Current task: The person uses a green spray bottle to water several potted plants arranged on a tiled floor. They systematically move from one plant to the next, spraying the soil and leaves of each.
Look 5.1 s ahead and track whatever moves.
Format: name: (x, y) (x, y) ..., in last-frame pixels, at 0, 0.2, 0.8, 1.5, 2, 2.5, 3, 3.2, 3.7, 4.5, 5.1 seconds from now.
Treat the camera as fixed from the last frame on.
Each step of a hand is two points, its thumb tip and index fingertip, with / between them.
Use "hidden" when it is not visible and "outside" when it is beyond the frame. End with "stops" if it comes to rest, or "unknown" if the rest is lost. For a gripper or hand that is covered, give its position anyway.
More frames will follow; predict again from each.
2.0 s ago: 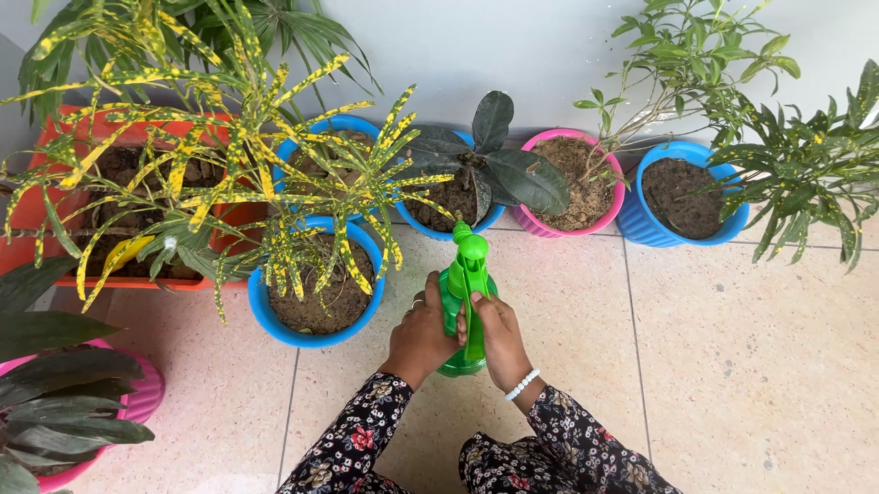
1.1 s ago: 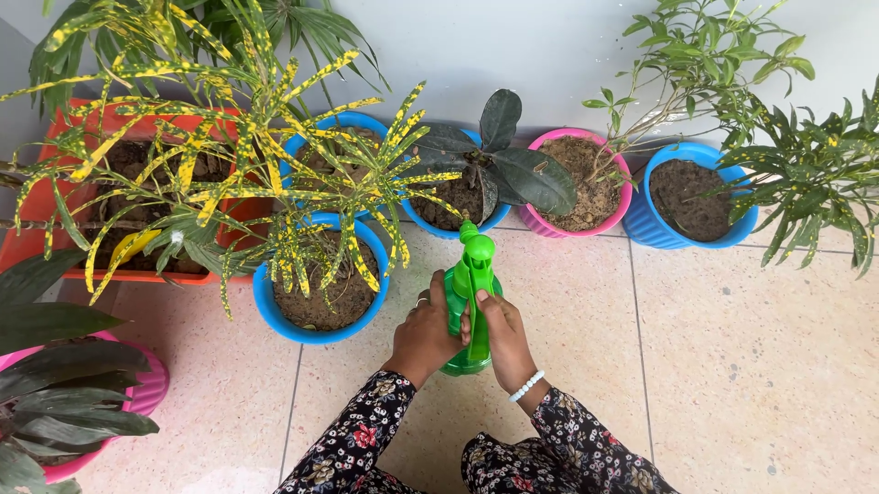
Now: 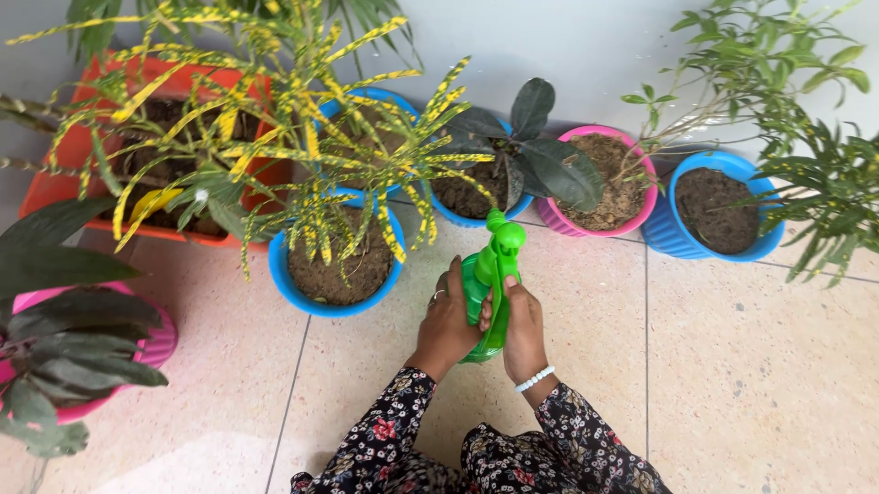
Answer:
green spray bottle: (490, 291) (487, 293) (481, 296) (485, 293) (485, 294) (480, 295) (429, 328) (413, 338) (397, 356) stops
left hand: (483, 325)/(452, 255) (481, 326)/(450, 258) (478, 324)/(446, 259) (480, 322)/(448, 257) (480, 324)/(449, 259) (476, 330)/(441, 264) (441, 363)/(384, 309) (428, 377)/(369, 317) (409, 390)/(355, 336) (406, 392)/(358, 329) (404, 395)/(359, 329)
right hand: (513, 277)/(490, 296) (510, 277)/(487, 296) (505, 276)/(483, 297) (501, 279)/(483, 293) (500, 279)/(483, 296) (500, 283)/(474, 306) (453, 309)/(434, 344) (434, 322)/(419, 356) (405, 344)/(399, 368) stops

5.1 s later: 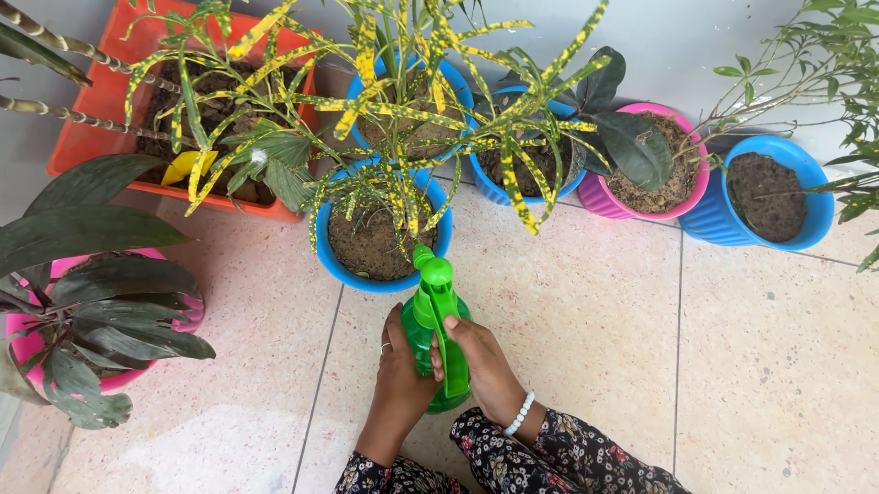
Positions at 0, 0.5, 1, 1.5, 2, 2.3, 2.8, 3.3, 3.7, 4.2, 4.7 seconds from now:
green spray bottle: (435, 329) (437, 329) (438, 329) (442, 327) (450, 326) (491, 253) (504, 222) (495, 218) stops
left hand: (437, 371)/(395, 303) (439, 373)/(396, 303) (439, 372)/(397, 300) (444, 368)/(400, 299) (457, 371)/(406, 299) (506, 296)/(443, 235) (518, 257)/(459, 204) (489, 255)/(473, 207) (474, 252)/(467, 209) (466, 255)/(463, 212) (484, 266)/(463, 210)
right hand: (452, 317)/(434, 344) (452, 321)/(436, 345) (452, 321)/(437, 346) (454, 316)/(441, 341) (466, 311)/(452, 341) (521, 243)/(501, 279) (532, 187)/(517, 223) (512, 185)/(504, 210) (506, 180)/(495, 204) (510, 174)/(496, 205) (510, 189)/(497, 213)

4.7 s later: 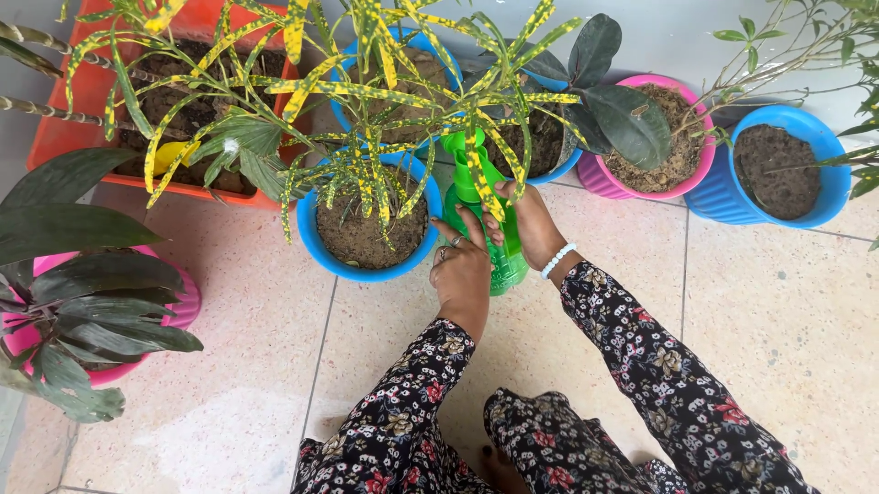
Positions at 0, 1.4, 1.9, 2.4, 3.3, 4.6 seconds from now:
green spray bottle: (481, 213) (484, 213) (485, 213) (485, 215) (486, 213) (256, 282)
left hand: (478, 262)/(454, 205) (483, 269)/(455, 206) (484, 269)/(454, 208) (484, 270)/(455, 209) (489, 273)/(455, 210) (277, 342)/(238, 296)
right hand: (500, 182)/(488, 208) (499, 177)/(486, 211) (498, 177)/(484, 211) (496, 181)/(486, 212) (494, 186)/(481, 213) (262, 290)/(244, 314)

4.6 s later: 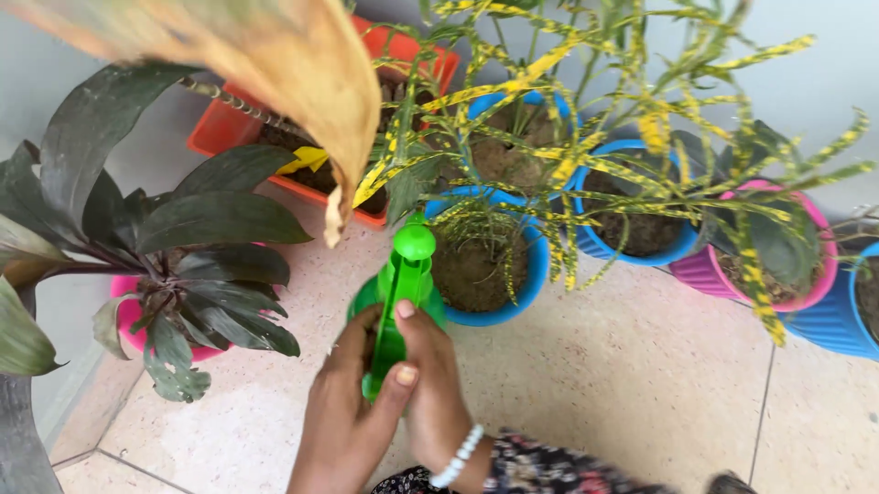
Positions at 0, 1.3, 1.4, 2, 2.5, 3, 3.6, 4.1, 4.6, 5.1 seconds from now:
green spray bottle: (398, 302) (327, 275) (338, 279) (370, 265) stops
left hand: (414, 363)/(374, 309) (325, 323)/(303, 300) (336, 308)/(316, 289) (360, 274)/(353, 259) (354, 267)/(354, 256) (352, 268)/(355, 257) (361, 268)/(359, 252) (356, 269)/(357, 251) (348, 271)/(356, 249) (344, 260)/(350, 261)
right hand: (404, 311)/(379, 327) (302, 303)/(291, 304) (314, 289)/(301, 295) (345, 258)/(334, 271) (347, 250)/(333, 267) (344, 253)/(335, 270) (359, 253)/(347, 270) (361, 250)/(346, 264) (360, 250)/(341, 261) (338, 258)/(328, 258)

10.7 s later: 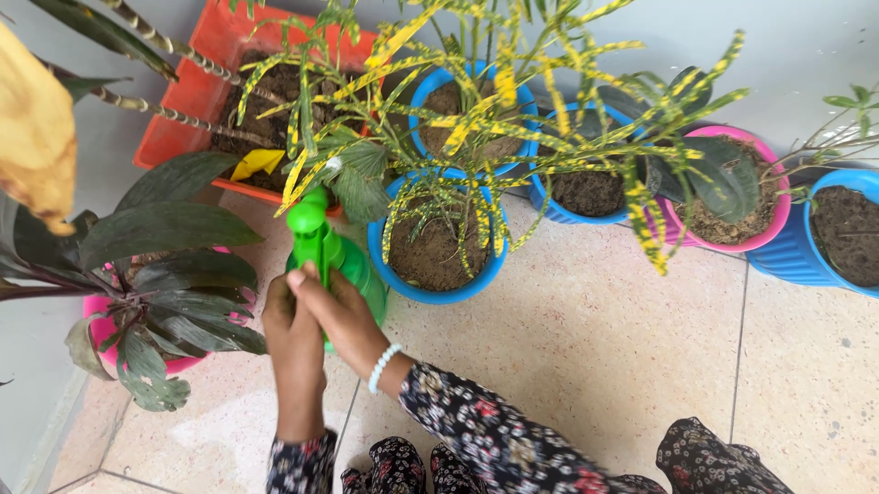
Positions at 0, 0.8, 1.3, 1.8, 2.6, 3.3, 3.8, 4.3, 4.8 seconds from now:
green spray bottle: (331, 266) (550, 304) (562, 247) stops
left hand: (307, 275)/(316, 278) (553, 269)/(553, 291) (565, 250)/(562, 232) (555, 257)/(543, 203) (563, 273)/(533, 207) stops
right hand: (295, 276)/(288, 278) (580, 259)/(537, 304) (590, 206)/(554, 224) (587, 211)/(569, 239) (580, 218)/(564, 246) (581, 215)/(562, 249) (583, 215)/(563, 251) (582, 214)/(560, 252) (577, 230)/(562, 250)

